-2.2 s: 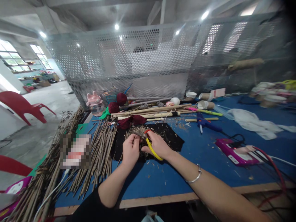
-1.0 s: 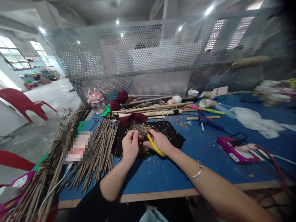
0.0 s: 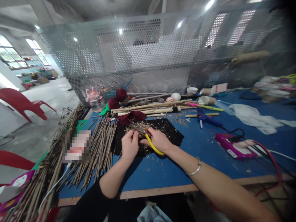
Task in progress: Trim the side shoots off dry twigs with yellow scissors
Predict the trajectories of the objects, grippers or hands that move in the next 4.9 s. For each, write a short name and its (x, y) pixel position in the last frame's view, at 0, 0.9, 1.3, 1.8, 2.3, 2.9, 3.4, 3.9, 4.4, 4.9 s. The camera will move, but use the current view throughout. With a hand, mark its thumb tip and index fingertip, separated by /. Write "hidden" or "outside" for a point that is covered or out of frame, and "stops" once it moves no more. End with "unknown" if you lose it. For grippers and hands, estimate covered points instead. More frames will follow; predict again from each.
yellow-handled scissors: (146, 134) (147, 133) (148, 132) (146, 133) (147, 134) (148, 132) (171, 122) (182, 118) (169, 119) (175, 117)
long thin dry twig: hidden hidden hidden hidden hidden hidden (125, 135) (139, 132) (165, 136) (173, 135)
left hand: (138, 130)/(141, 136) (137, 130)/(137, 131) (138, 130)/(138, 130) (139, 131)/(139, 133) (137, 130)/(138, 134) (132, 129)/(130, 137) (125, 142)/(123, 134) (142, 136)/(143, 131) (167, 135)/(166, 132) (138, 120)/(136, 123)
right hand: (141, 142)/(147, 136) (142, 142)/(148, 133) (143, 139)/(148, 137) (141, 142)/(147, 135) (141, 142)/(148, 137) (144, 139)/(150, 132) (164, 122)/(167, 124) (168, 121)/(170, 125) (161, 125)/(166, 126) (166, 124)/(172, 127)

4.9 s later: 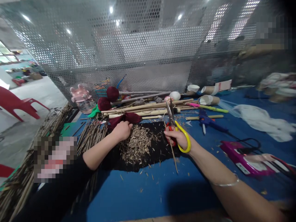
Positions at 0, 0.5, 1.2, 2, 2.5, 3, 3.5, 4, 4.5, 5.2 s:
yellow-handled scissors: (174, 123) (174, 123) (176, 124) (174, 124) (175, 124) (174, 124) (173, 125) (173, 125) (173, 125) (147, 130)
long thin dry twig: (172, 147) (171, 147) (174, 146) (173, 148) (172, 147) (172, 148) (172, 148) (171, 148) (172, 149) (141, 167)
left hand: (131, 124)/(129, 127) (147, 126)/(146, 128) (150, 136)/(151, 139) (148, 151)/(149, 152) (148, 174)/(152, 174) (137, 152)/(144, 151) (159, 183)/(157, 181) (133, 156)/(127, 155) (120, 139)/(123, 134) (146, 146)/(144, 154)
right hand: (163, 132)/(169, 134) (163, 131)/(169, 135) (165, 131)/(171, 134) (164, 132)/(170, 134) (164, 133)/(170, 134) (163, 133)/(170, 134) (163, 133)/(169, 135) (163, 133)/(169, 135) (162, 133)/(168, 135) (136, 134)/(141, 137)

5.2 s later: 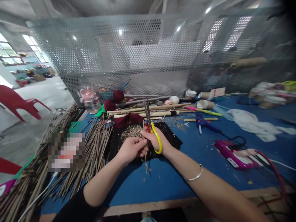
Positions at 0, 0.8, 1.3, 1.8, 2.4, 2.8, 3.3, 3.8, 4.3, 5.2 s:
yellow-handled scissors: (151, 126) (165, 105) (159, 103) (158, 114) (148, 135) (146, 138) stops
long thin dry twig: (145, 157) (202, 193) (147, 143) (145, 150) (141, 157) (143, 160) (144, 160) (142, 159) stops
left hand: (150, 140)/(147, 147) (190, 182)/(198, 190) (166, 138)/(158, 145) unknown
right hand: (141, 130)/(145, 133) (166, 94)/(159, 102) (160, 93)/(151, 102) (150, 116)/(152, 123) (142, 142)/(148, 140) (141, 146)/(147, 143) (139, 150)/(146, 141) (138, 148)/(147, 145) (140, 146)/(148, 144) (140, 146)/(148, 145)

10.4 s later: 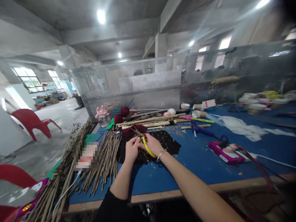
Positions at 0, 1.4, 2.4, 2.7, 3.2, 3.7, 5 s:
right hand: (138, 144)/(144, 138) (140, 148)/(147, 143) stops

